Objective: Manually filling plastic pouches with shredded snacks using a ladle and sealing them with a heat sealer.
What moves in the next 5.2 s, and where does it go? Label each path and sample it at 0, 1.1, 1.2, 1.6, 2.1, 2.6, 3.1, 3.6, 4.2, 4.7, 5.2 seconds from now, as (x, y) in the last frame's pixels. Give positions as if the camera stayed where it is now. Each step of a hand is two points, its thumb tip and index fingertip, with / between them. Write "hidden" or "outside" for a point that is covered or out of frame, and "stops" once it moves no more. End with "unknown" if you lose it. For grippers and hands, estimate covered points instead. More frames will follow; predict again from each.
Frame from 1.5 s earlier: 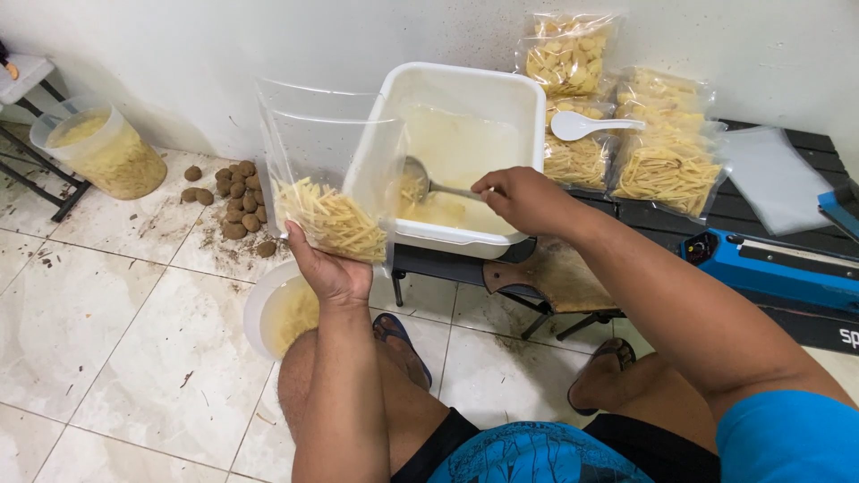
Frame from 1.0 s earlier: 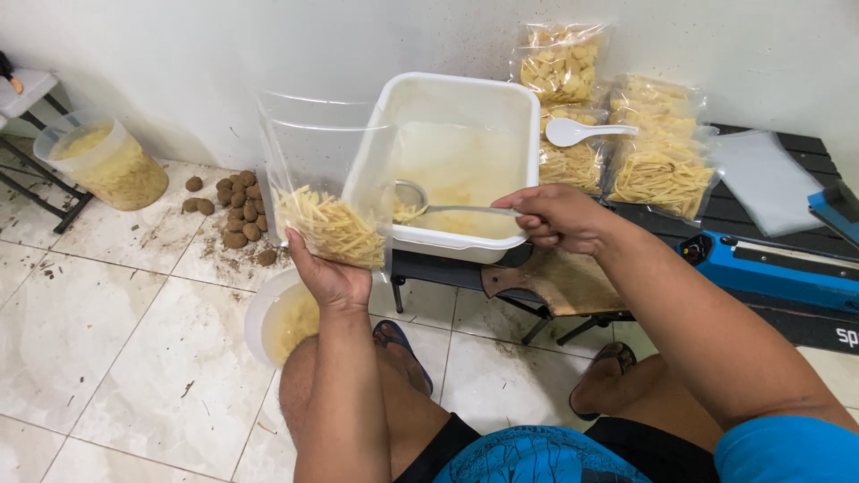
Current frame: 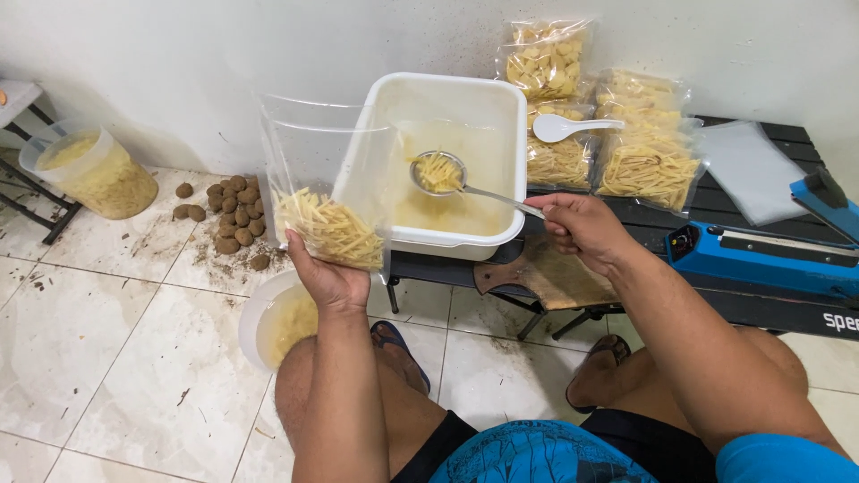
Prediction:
clear plastic pouch of potato strips: (327, 201) (337, 199) (337, 201) (339, 201) (341, 202) (339, 202) (343, 203) (356, 201) (444, 226) (502, 248) (511, 255)
metal strainer ladle: (462, 186) (473, 176) (470, 181) (474, 177) (473, 174) (472, 169) (478, 150) (433, 94) (482, 188) (573, 217) (542, 227)
left hand: (284, 231)/(304, 205) (294, 228)/(314, 206) (294, 227)/(314, 205) (296, 227)/(317, 208) (300, 225)/(321, 207) (299, 227)/(319, 209) (301, 227)/(320, 209) (315, 230)/(335, 208) (395, 242)/(420, 219) (431, 243)/(465, 224) (436, 254)/(472, 241)
right hand: (548, 211)/(530, 200) (555, 207)/(540, 197) (555, 207)/(538, 199) (553, 209)/(537, 198) (560, 197)/(543, 188) (558, 195)/(541, 186) (570, 174)/(553, 163) (596, 110)/(557, 112) (702, 219)/(642, 185) (793, 164)/(855, 188) (771, 208)/(761, 191)

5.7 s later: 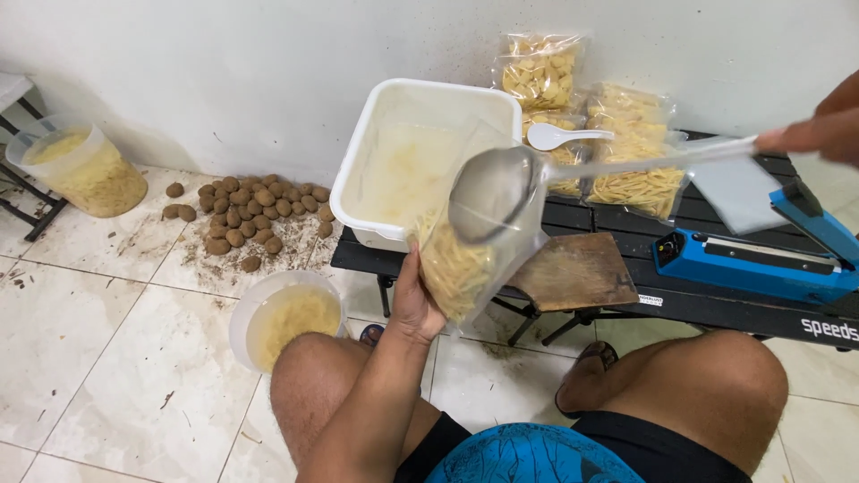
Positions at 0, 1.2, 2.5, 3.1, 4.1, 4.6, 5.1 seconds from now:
clear plastic pouch of potato strips: (476, 235) (364, 208) (370, 221) (413, 211) (640, 267) (647, 303) (653, 283)
metal strainer ladle: (540, 174) (507, 145) (461, 200) (451, 210) stops
left hand: (414, 244)/(447, 231) (339, 234)/(361, 213) (328, 248)/(351, 227) (363, 240)/(384, 219) (620, 361)/(569, 284) (640, 376)/(592, 313) (624, 330)/(601, 294)
right hand: (754, 138)/(775, 140) (587, 160)/(573, 151) (527, 182)/(540, 167) (493, 282)/(493, 231) (648, 355)/(627, 287) (665, 356)/(649, 344) (671, 323)/(654, 324)

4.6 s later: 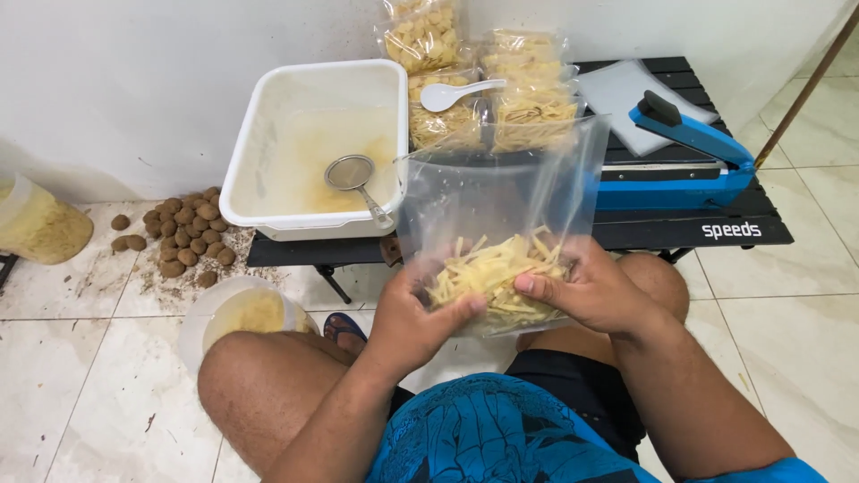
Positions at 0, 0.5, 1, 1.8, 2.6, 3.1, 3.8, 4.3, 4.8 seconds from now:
clear plastic pouch of potato strips: (499, 235) (486, 213) (521, 157) (545, 150) (633, 168) (499, 140) (516, 87) (524, 94) (526, 96)
left hand: (492, 305)/(462, 255) (462, 262)/(449, 233) (452, 268)/(448, 237) (436, 277)/(441, 242) (536, 293)/(495, 186) (479, 181)/(462, 168) (506, 129)/(485, 120) (506, 136)/(485, 128) (503, 139)/(484, 128)
right hand: (518, 282)/(508, 274) (505, 248)/(495, 252) (547, 183)/(537, 183) (589, 179)/(574, 175) (665, 205)/(647, 201) (505, 160)/(521, 145) (522, 138)/(537, 101) (507, 169)/(513, 146) (492, 165)/(513, 145)

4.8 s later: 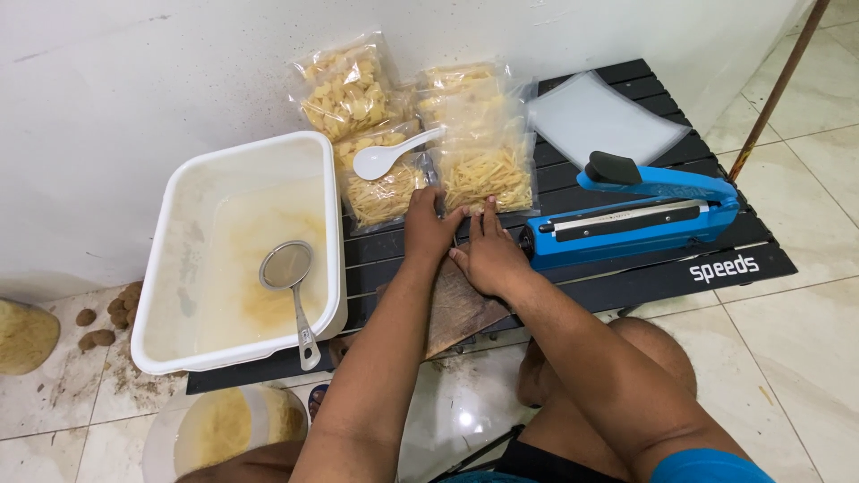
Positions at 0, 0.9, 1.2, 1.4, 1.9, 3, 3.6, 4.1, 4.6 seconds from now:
clear plastic pouch of potato strips: (485, 161) (483, 158) (482, 158) (482, 155) (474, 165) (373, 198) (334, 172) (332, 156) (334, 148)
left hand: (467, 209)/(445, 198) (455, 191)/(442, 186) (470, 206)/(448, 189) (474, 198)/(451, 183) (454, 227)/(441, 212) (198, 426)/(211, 422) (214, 416)/(228, 410) (219, 413)/(231, 407) (224, 410)/(236, 405)
right hand: (455, 250)/(478, 217) (454, 254)/(476, 219) (457, 258)/(476, 222) (453, 256)/(471, 222) (495, 226)/(474, 195) (386, 207)/(397, 174) (342, 188)/(351, 161) (344, 170)/(352, 145) (351, 164)/(354, 135)

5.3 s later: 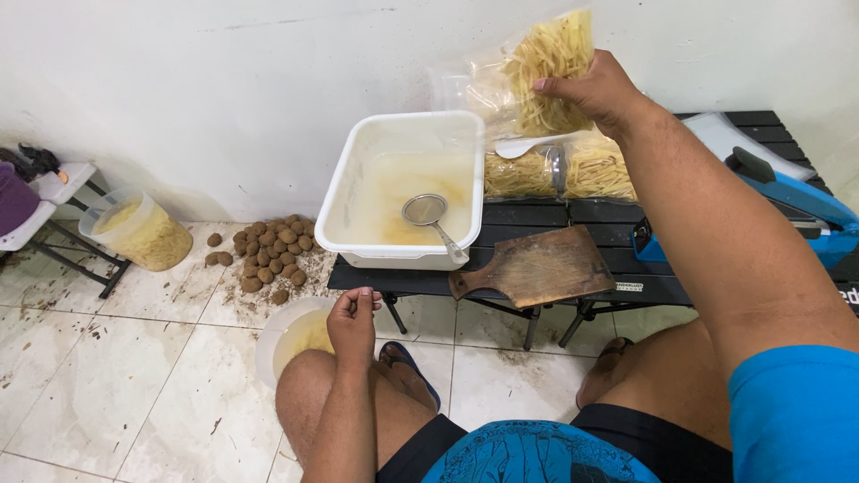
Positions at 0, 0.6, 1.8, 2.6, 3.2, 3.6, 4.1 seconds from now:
clear plastic pouch of potato strips: (528, 81) (528, 80) (515, 81) (606, 159) (715, 372) (702, 419) (783, 336)
left hand: (366, 292)/(373, 293) (366, 293)/(373, 294) (368, 292)/(374, 294) (368, 293)/(374, 294) (487, 308)/(493, 294) (505, 341)/(506, 330) (546, 287)/(558, 290)
right hand: (541, 89)/(545, 73) (537, 92)/(543, 74) (527, 92)/(533, 72) (584, 146)/(563, 136) (635, 324)/(594, 275) (607, 334)/(601, 326) (680, 259)/(652, 275)

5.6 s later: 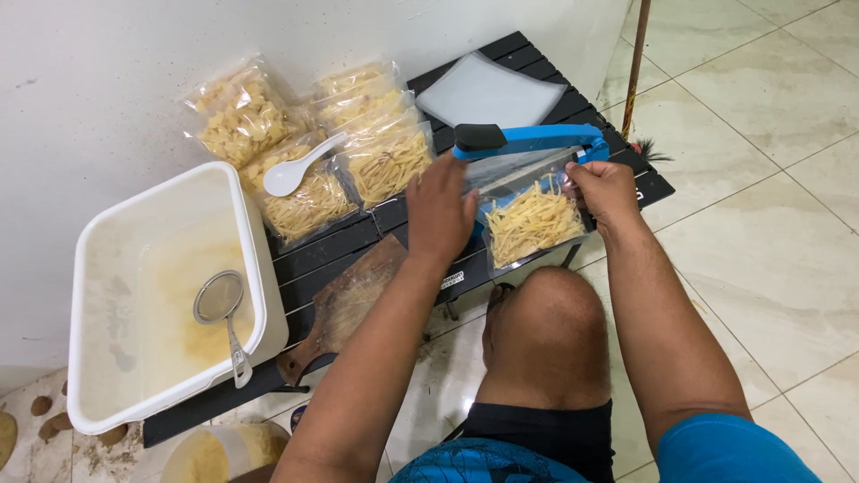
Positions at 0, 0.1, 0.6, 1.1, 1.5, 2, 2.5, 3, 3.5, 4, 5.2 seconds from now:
clear plastic pouch of potato strips: (528, 208) (528, 207) (519, 211) (512, 218) (541, 215) (530, 217) (530, 217) (537, 215) (521, 212) (514, 210) (529, 195)
left hand: (472, 190)/(464, 160) (487, 195)/(482, 169) (460, 180)/(469, 179) (449, 179)/(462, 183) (434, 180)/(453, 210) (411, 156)/(440, 160) (480, 152)/(477, 168) (483, 151)/(477, 162) (483, 150)/(477, 158) (481, 152)/(478, 163) (480, 150)/(475, 155)
right hand: (573, 168)/(570, 180) (572, 169)/(569, 180) (572, 171)/(585, 167) (549, 169)/(552, 161) (480, 192)/(466, 161) (487, 196)/(462, 180) (564, 196)/(564, 177) (607, 206)/(557, 195) (614, 215)/(548, 195) (618, 214)/(552, 191) (625, 223)/(556, 194)

